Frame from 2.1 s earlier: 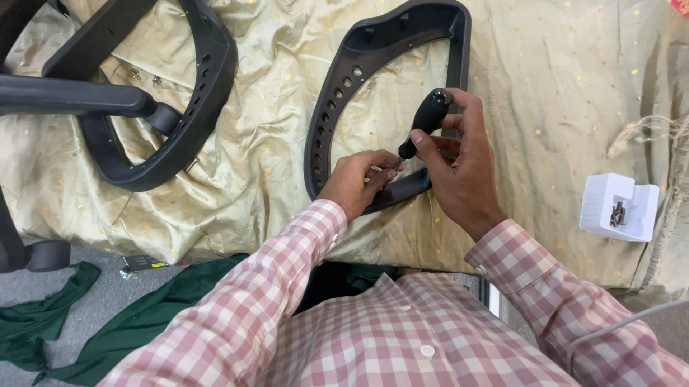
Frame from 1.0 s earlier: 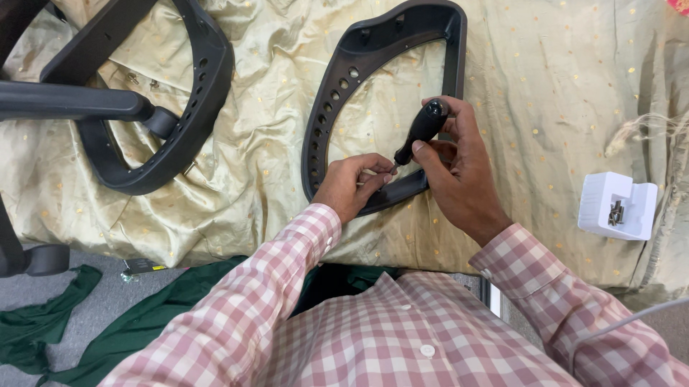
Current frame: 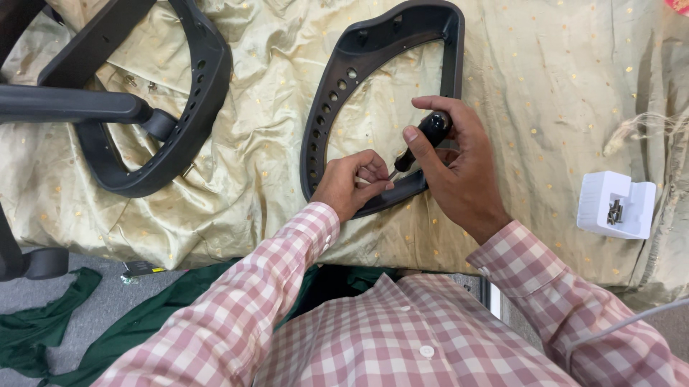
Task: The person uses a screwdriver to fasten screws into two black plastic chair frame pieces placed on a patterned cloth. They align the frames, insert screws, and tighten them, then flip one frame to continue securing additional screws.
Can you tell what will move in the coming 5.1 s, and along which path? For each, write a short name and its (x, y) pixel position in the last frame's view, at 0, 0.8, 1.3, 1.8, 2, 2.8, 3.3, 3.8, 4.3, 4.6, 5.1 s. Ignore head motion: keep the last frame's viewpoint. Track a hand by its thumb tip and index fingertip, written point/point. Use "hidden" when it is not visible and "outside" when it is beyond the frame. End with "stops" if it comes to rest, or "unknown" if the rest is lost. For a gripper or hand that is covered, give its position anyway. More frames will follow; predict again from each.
black-handled screwdriver: (421, 144) (404, 142) (397, 146) (396, 146) (402, 143) (438, 133) (445, 148) (471, 158) (385, 186) (387, 189) (384, 192)
left hand: (391, 187)/(384, 177) (390, 215)/(372, 186) (389, 212)/(363, 195) (374, 189)/(372, 192) (371, 186)/(371, 193) (374, 191)/(370, 183) (372, 184)/(360, 181) (365, 186)/(355, 181) (366, 189)/(365, 187) (367, 193)/(365, 191) (371, 195)/(360, 188)
right hand: (407, 132)/(415, 104) (404, 142)/(422, 99) (397, 143)/(404, 104) (398, 149)/(400, 111) (402, 144)/(409, 106) (444, 131)/(461, 95) (455, 147)/(473, 114) (491, 120)/(499, 90) (367, 192)/(374, 187) (366, 197)/(373, 190) (368, 201)/(370, 189)

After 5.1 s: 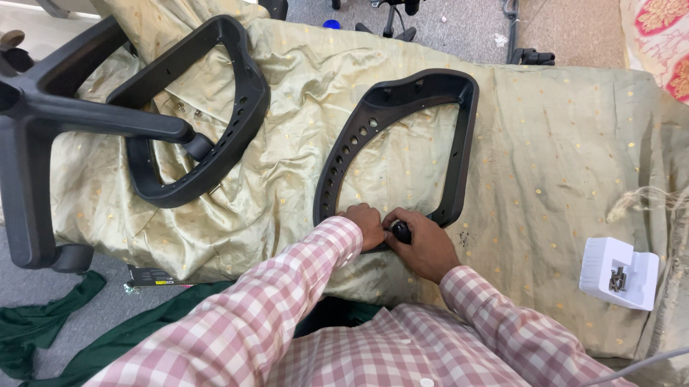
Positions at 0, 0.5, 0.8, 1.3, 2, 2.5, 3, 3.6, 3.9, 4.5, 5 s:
black-handled screwdriver: (401, 231) (398, 230) (398, 230) (401, 238) (404, 233) (397, 232) (393, 232) (417, 221) (431, 225) (476, 227) (468, 178)
left hand: (386, 235)/(376, 228) (386, 229)/(376, 224) (385, 229)/(377, 222) (385, 229)/(380, 223) (387, 230)/(384, 222) (386, 227)/(384, 228) (383, 231)/(383, 230) (390, 223)/(388, 221) (383, 192)/(380, 191) (359, 165)/(356, 144) (341, 209)/(311, 194)
right hand: (385, 237)/(388, 226) (385, 233)/(389, 225) (387, 234)/(391, 226) (389, 238)/(389, 228) (387, 234)/(388, 223) (390, 242)/(390, 223) (385, 245)/(390, 225) (395, 217)/(400, 221) (407, 219)/(412, 215) (449, 212)/(461, 211) (442, 174)/(453, 190)

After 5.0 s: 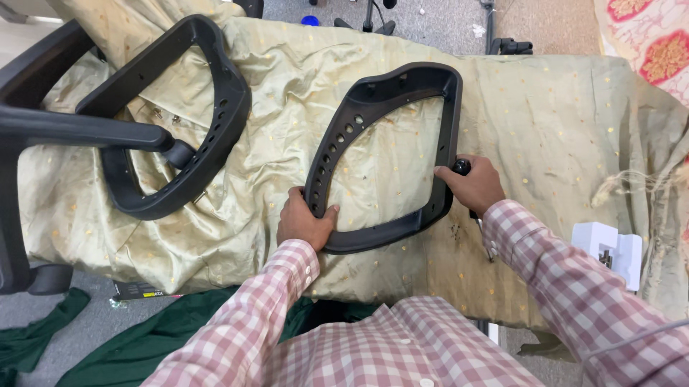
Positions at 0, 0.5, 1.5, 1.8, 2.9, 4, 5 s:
black-handled screwdriver: (463, 170) (490, 254) (476, 135) (470, 140) (469, 147) (462, 139) (455, 144)
black plastic chair armrest frame: (367, 112) (423, 140) (428, 152) stops
left hand: (337, 207)/(305, 194) (329, 221)/(317, 183) (332, 210)/(328, 179) stops
right hand: (437, 167)/(449, 182) (459, 250)/(470, 253) (479, 121)/(499, 109) (472, 128)/(490, 118) (473, 142)/(483, 131) (464, 135)/(472, 120) (444, 157)/(442, 121)

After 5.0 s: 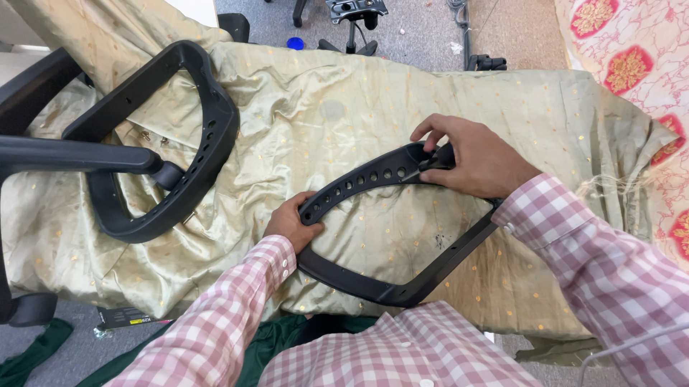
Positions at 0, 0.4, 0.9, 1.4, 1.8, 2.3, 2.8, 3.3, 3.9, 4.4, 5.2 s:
black-handled screwdriver: (437, 159) (429, 157) (430, 158) (429, 166) (426, 157) (425, 164) (400, 175) (413, 170) (431, 163) (437, 153) (441, 162)
black plastic chair armrest frame: (409, 167) (410, 167) (410, 165) (409, 165) (410, 166) (409, 167) (385, 169) (405, 167) stops
right hand: (428, 171)/(424, 138) (432, 101)/(424, 114) (429, 118)/(426, 134) (436, 175)/(425, 163) (448, 70)/(427, 100) (405, 121)/(419, 146) (407, 189)/(402, 170) (419, 167)/(433, 182) (425, 142)/(439, 112) (430, 159)/(455, 124) (442, 150)/(464, 151)

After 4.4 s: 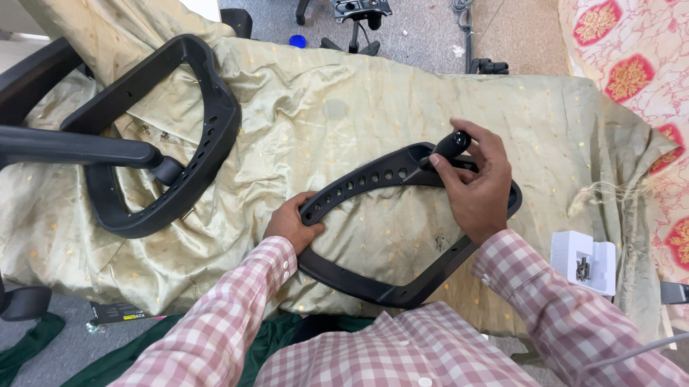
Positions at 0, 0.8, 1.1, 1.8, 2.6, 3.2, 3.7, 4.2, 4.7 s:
black-handled screwdriver: (440, 154) (443, 163) (442, 162) (442, 162) (442, 160) (441, 164) (441, 170) (450, 164) (527, 179)
right hand: (433, 159)/(459, 125) (444, 151)/(466, 153) (435, 172)/(440, 137) (438, 167)/(438, 141) (442, 162)/(438, 138) (435, 156)/(453, 141) (438, 164)/(451, 155) (445, 163)/(459, 165) (527, 177)/(533, 182)

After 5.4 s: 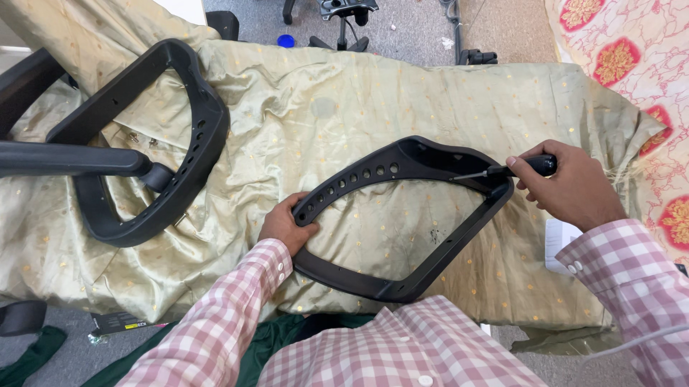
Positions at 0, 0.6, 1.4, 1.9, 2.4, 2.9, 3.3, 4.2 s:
black-handled screwdriver: (511, 169) (504, 160) (511, 155) (505, 153) (498, 143) stops
right hand: (510, 164)/(521, 171) (502, 145)/(528, 175) (499, 161)/(508, 147) (501, 151)/(513, 148) (494, 164)/(499, 128) (506, 149)/(502, 132) (501, 142)/(509, 135) (500, 137)/(511, 130)

